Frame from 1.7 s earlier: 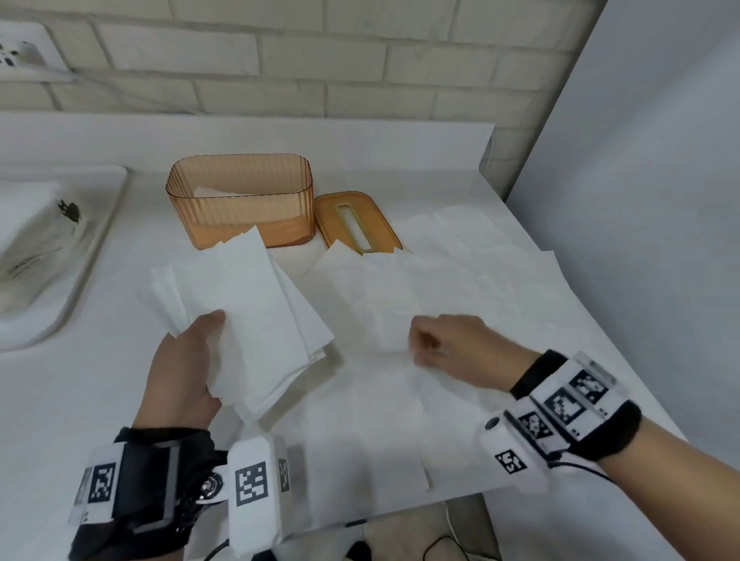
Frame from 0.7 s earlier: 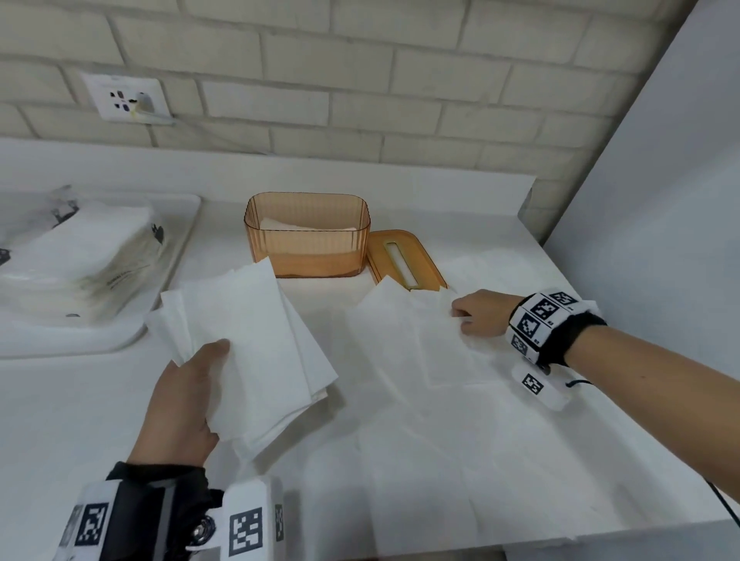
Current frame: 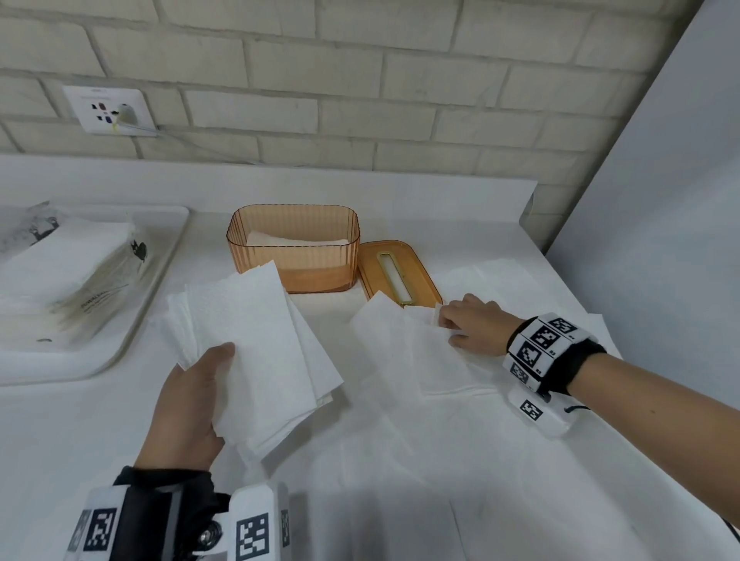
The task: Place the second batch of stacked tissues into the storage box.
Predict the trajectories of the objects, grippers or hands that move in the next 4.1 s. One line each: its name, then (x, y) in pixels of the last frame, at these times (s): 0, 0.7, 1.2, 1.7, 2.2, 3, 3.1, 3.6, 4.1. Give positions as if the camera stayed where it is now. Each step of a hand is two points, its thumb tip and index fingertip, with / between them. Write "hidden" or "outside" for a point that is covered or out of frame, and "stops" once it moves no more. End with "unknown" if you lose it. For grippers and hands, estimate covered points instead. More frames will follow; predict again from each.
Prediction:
thick stack of white tissues: (257, 353) (292, 348) (354, 344) (300, 338) (261, 349) (261, 348) (265, 345) (288, 349) (329, 371)
white tissue sheet: (445, 350) (459, 310) (376, 332) hidden hidden hidden hidden hidden hidden
loose bunch of white tissues: hidden hidden hidden (441, 346) (457, 314) (415, 388) (418, 387) (408, 323) (396, 278)
left hand: (237, 341)/(242, 333) (272, 332)/(279, 325) (308, 300)/(340, 294) (278, 330)/(283, 311) (240, 342)/(245, 329) (239, 341)/(245, 330) (243, 336)/(248, 326) (270, 341)/(274, 326) (303, 349)/(312, 331)
right hand: (447, 334)/(446, 330) (467, 286)/(473, 281) (392, 289)/(384, 268) (465, 338)/(455, 310) (471, 300)/(478, 295) (415, 377)/(399, 351) (415, 375)/(405, 355) (433, 283)/(433, 276) (418, 249)/(411, 235)

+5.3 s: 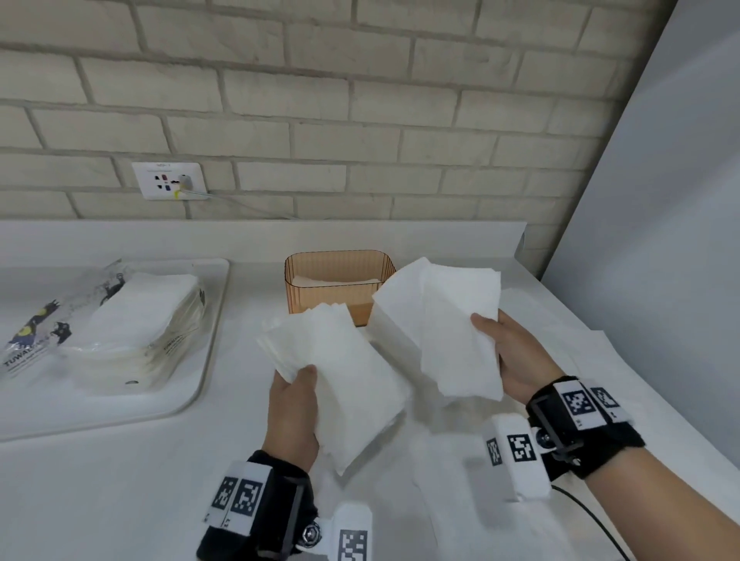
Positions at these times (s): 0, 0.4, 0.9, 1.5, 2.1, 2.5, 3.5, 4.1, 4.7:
thick stack of white tissues: (343, 378) (365, 391) (375, 375) (379, 367) (406, 369) (403, 356) (409, 352) (394, 322) (381, 320)
loose bunch of white tissues: (443, 330) (418, 325) (414, 370) (457, 308) (423, 362) (413, 348) hidden hidden hidden
left hand: (317, 367)/(321, 344) (356, 374)/(366, 349) (348, 343)/(364, 340) (357, 362)/(359, 342) (377, 346)/(378, 333) (369, 347)/(367, 328) (405, 327)/(399, 320) (397, 344)/(393, 323) (353, 322)/(340, 308)
right hand: (468, 314)/(457, 305) (433, 305)/(418, 292) (424, 342)/(422, 331) (465, 289)/(454, 271) (431, 330)/(444, 345) (434, 334)/(436, 329) (427, 328)/(433, 301) (403, 343)/(397, 309) (411, 327)/(404, 308)

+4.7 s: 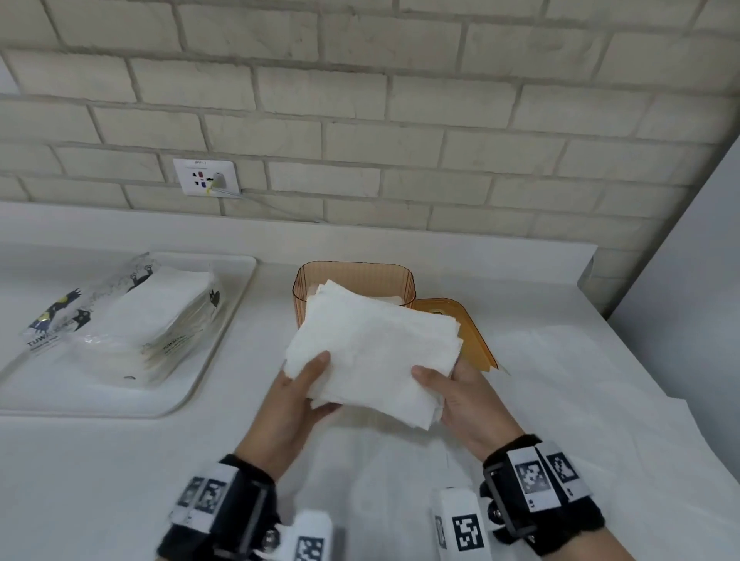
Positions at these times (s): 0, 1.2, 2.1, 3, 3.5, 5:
thick stack of white tissues: (376, 354) (356, 358) (353, 350) (334, 362) (336, 384) (354, 350)
left hand: (338, 355)/(333, 334) (339, 364)/(353, 327) (354, 355)/(354, 319) (333, 341)/(338, 299) (307, 351)/(305, 333) (291, 327)/(311, 305)
right hand: (411, 368)/(409, 341) (386, 343)/(379, 324) (363, 367)/(369, 334) (357, 365)/(349, 351) (378, 381)/(383, 352) (402, 342)/(395, 325)

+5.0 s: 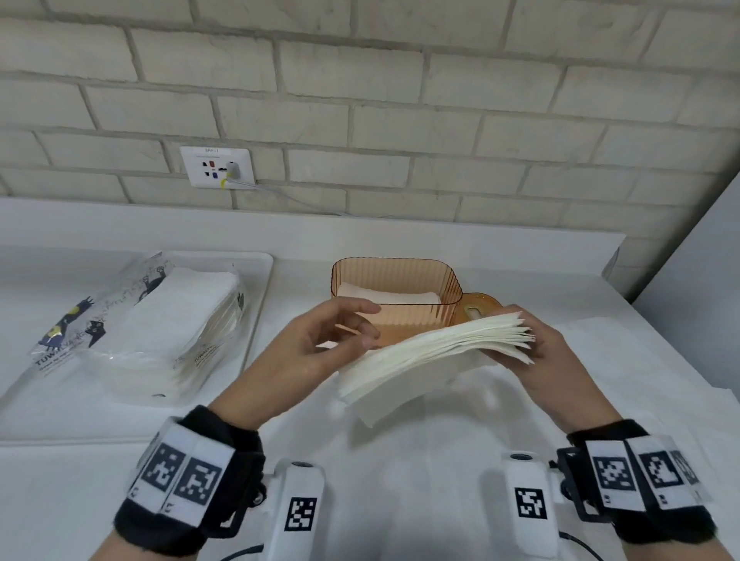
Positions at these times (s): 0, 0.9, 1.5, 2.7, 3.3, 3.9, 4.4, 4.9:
thick stack of white tissues: (434, 361) (437, 379) (416, 347) (392, 323) (376, 342) (395, 354) (398, 375) (398, 348)
left hand: (375, 340)/(385, 313) (372, 351)/(413, 355) (400, 351)/(404, 338) (401, 341)/(387, 310) (376, 330)/(375, 315) (364, 381)/(363, 358) (367, 388)/(369, 372) (375, 349)/(364, 322)
right hand: (473, 348)/(472, 331) (479, 373)/(473, 357) (463, 309)/(473, 268) (421, 350)/(422, 320) (408, 379)/(405, 352) (445, 353)/(445, 341) (435, 380)/(436, 351) (426, 353)/(418, 331)

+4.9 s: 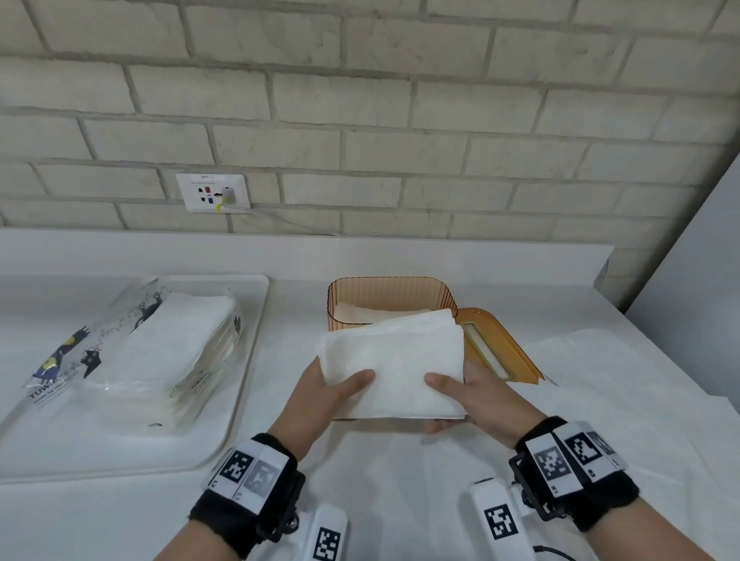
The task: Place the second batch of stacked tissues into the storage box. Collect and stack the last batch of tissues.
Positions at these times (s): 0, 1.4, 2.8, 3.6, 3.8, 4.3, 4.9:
thick stack of white tissues: (395, 368) (410, 367) (400, 396) (404, 271) (395, 300) (373, 315) (391, 319)
left hand: (373, 371)/(361, 343) (408, 362)/(407, 345) (364, 365)/(365, 360) (345, 399)/(344, 391) (375, 457)/(357, 411) (379, 442)/(360, 439) (376, 449)/(358, 400)
right hand: (423, 372)/(415, 349) (417, 369)/(419, 339) (439, 367)/(421, 374) (438, 275)/(433, 267) (426, 289)/(432, 290) (402, 296)/(387, 285) (435, 295)/(425, 287)

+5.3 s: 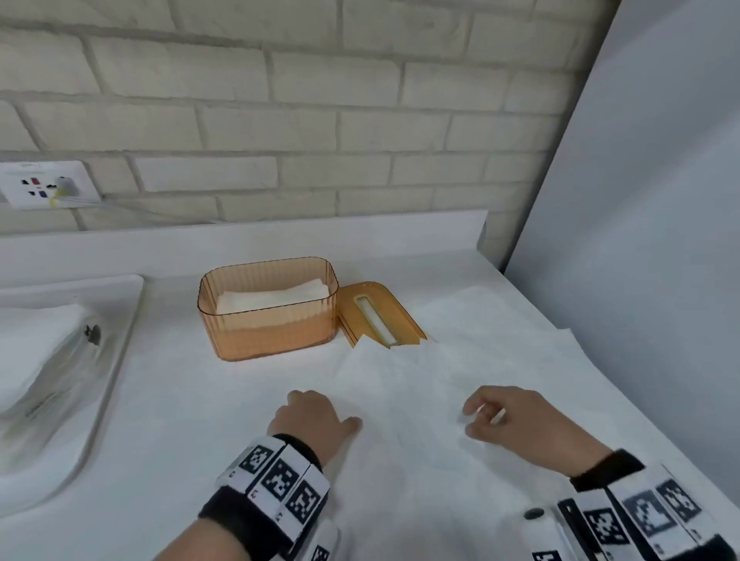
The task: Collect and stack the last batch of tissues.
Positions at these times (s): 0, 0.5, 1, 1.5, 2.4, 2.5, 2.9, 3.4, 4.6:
thin stack of white tissues: hidden (341, 420) (283, 432) (289, 450) (338, 418) (346, 426) (371, 418) (354, 466) (409, 459)
small bunch of white tissues: hidden hidden (434, 454) (387, 387) (384, 313) (375, 341) (375, 407) hidden hidden
white tissue sheet: hidden hidden hidden hidden hidden hidden hidden (574, 495) (587, 521)
left hand: (356, 415)/(315, 414) (346, 450)/(315, 446) (278, 427)/(280, 426) (268, 445)/(278, 439) (313, 418)/(317, 387) (319, 402)/(330, 375) (350, 383)/(366, 373) (328, 428)/(345, 430) (381, 424)/(399, 424)
right hand: (463, 427)/(463, 419) (420, 532)/(457, 512) (449, 442)/(472, 441) (389, 364)/(396, 351) (396, 282)/(383, 281) (385, 309)/(376, 309) (375, 376)/(365, 380) (577, 438)/(551, 422) (566, 464)/(553, 466)

